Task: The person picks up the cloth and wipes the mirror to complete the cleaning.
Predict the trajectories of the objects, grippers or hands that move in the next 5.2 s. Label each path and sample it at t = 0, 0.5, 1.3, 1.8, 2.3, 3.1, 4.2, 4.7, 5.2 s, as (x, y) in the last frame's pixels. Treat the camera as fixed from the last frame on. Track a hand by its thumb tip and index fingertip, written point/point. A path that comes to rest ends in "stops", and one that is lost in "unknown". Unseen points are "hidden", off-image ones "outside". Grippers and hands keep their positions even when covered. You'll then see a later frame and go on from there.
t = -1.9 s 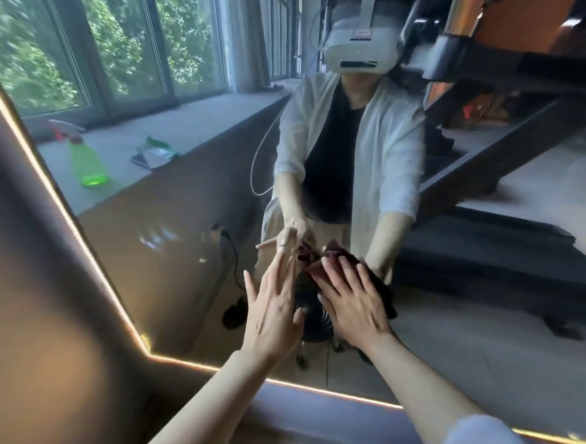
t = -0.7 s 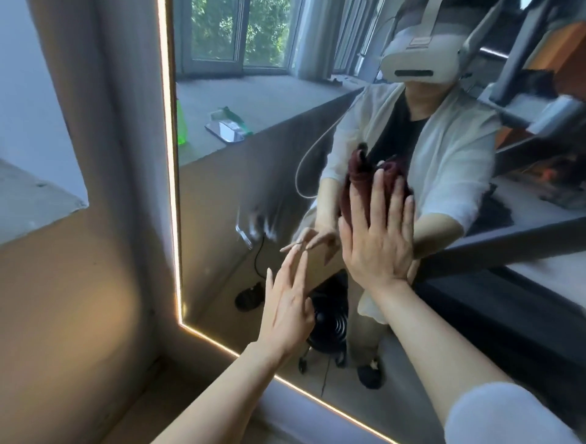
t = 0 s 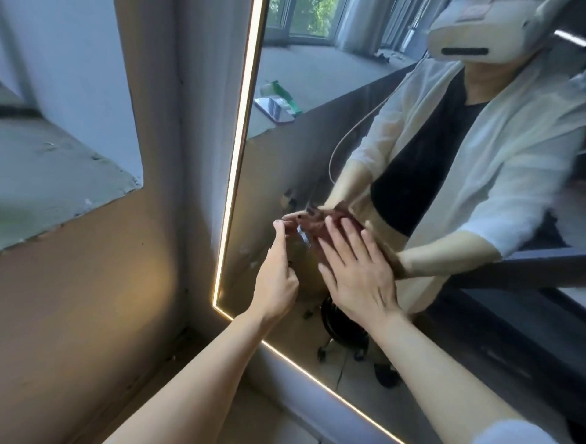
dark red cloth: (337, 238) (332, 174) (320, 203) (457, 259) (278, 185) (277, 111) (479, 301) (273, 217) (237, 272)
left hand: (286, 267)/(275, 219) (267, 255)/(255, 217) (280, 260)/(274, 217) (321, 271)/(316, 226) (273, 235)/(264, 193) (258, 218)/(250, 176) (325, 305)/(320, 258) (242, 264)/(245, 228) (232, 278)/(229, 268)
right hand: (326, 254)/(326, 221) (305, 194)/(319, 156) (307, 227)/(306, 183) (432, 277)/(438, 240) (275, 209)/(259, 175) (266, 139)/(262, 93) (440, 310)/(468, 290) (267, 235)/(262, 210) (236, 286)/(225, 270)

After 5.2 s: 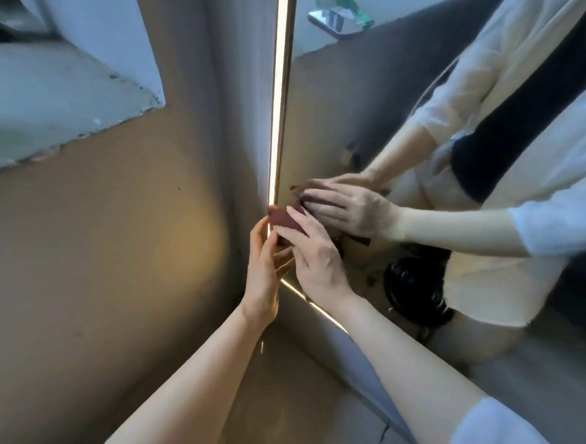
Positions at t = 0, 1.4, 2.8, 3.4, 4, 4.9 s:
dark red cloth: (291, 223) (266, 306) (367, 173) (318, 171) (349, 5) (351, 161)
left hand: (284, 229)/(281, 218) (254, 295)/(250, 286) (306, 196)/(280, 158) (289, 206)/(270, 156) (280, 196)/(274, 152) (294, 254)/(277, 219)
right hand: (290, 242)/(276, 221) (271, 298)/(267, 289) (367, 196)/(357, 166) (332, 190)/(317, 161) (356, 46)/outside (358, 187)/(346, 153)

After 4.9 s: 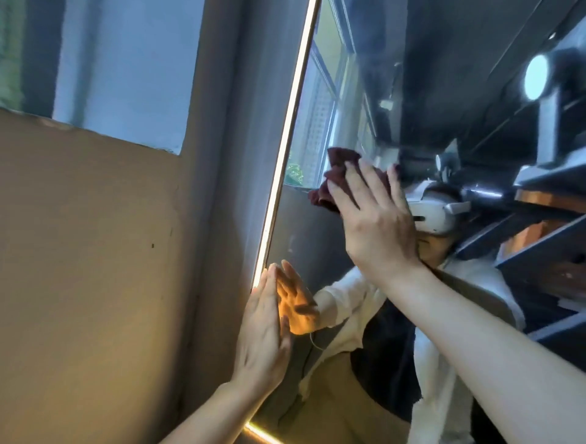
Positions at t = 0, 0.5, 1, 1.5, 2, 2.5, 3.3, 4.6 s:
dark red cloth: (348, 183) (290, 262) (288, 298) (317, 185) (409, 21) outside outside outside
left hand: (296, 304)/(274, 262) (270, 315)/(264, 267) (270, 302)/(249, 261) (288, 250)/(269, 219) (320, 154)/(301, 125) (380, 125)/(379, 84) (359, 41)/(351, 1) (562, 183)/(541, 115)
right hand: (358, 206)/(342, 179) (294, 280)/(284, 262) (299, 313)/(289, 302) (333, 196)/(321, 182) (408, 53)/(411, 14) (457, 16)/outside outside outside

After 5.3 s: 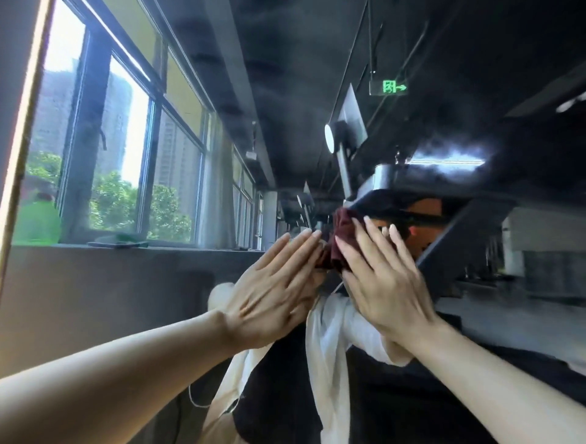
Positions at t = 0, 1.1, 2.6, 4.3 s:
dark red cloth: (350, 243) (398, 223) (249, 151) (263, 161)
left hand: (310, 288)/(315, 239) (316, 294)/(314, 243) (197, 215)/(193, 180) (193, 306)/(192, 259)
right hand: (347, 263)/(342, 234) (390, 238)/(395, 211) (242, 177)/(244, 146) (259, 179)/(265, 150)

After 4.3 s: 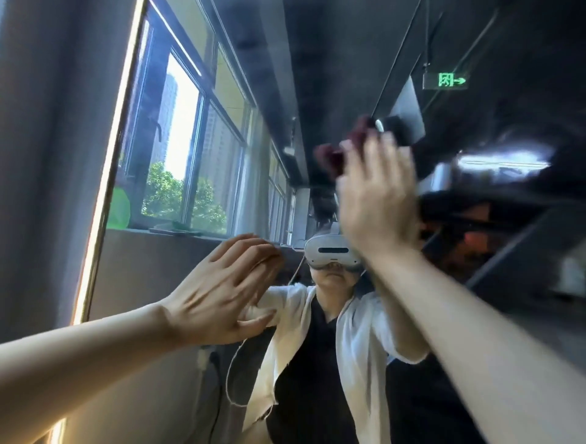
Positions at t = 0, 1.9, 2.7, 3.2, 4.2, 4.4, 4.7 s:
dark red cloth: (355, 154) (193, 356) outside (350, 418) (213, 414) outside (152, 398)
left hand: (274, 304)/(274, 255) outside/(182, 387) outside outside outside outside outside
right hand: (350, 173)/(357, 142) (201, 379)/(182, 348) outside (351, 443)/(338, 409) (214, 440)/(203, 412) outside (144, 424)/(135, 388)

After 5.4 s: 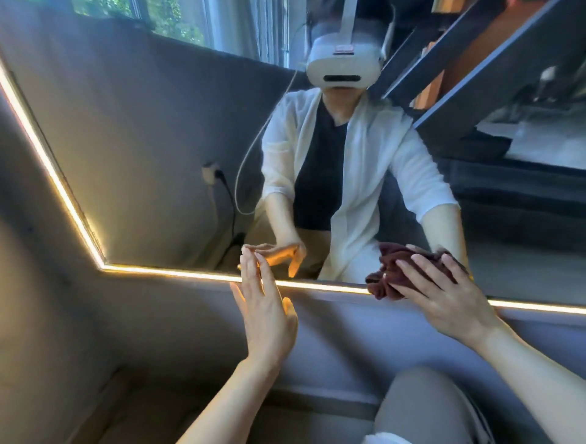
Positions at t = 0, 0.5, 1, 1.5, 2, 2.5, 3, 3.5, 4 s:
dark red cloth: (403, 273) (367, 247) (365, 217) (368, 190) (330, 171) (312, 172) (220, 34) outside outside
left hand: (278, 300)/(256, 251) (303, 296)/(301, 239) (327, 291)/(321, 232) (334, 259)/(324, 194) (303, 233)/(289, 172) (279, 218)/(256, 167) (249, 169)/(212, 120) (217, 100)/(184, 29) outside
right hand: (426, 282)/(389, 265) (379, 262)/(353, 243) (369, 234)/(348, 211) (377, 206)/(354, 185) (339, 186)/(320, 157) (326, 189)/(299, 162) (236, 56)/(208, 25) outside outside

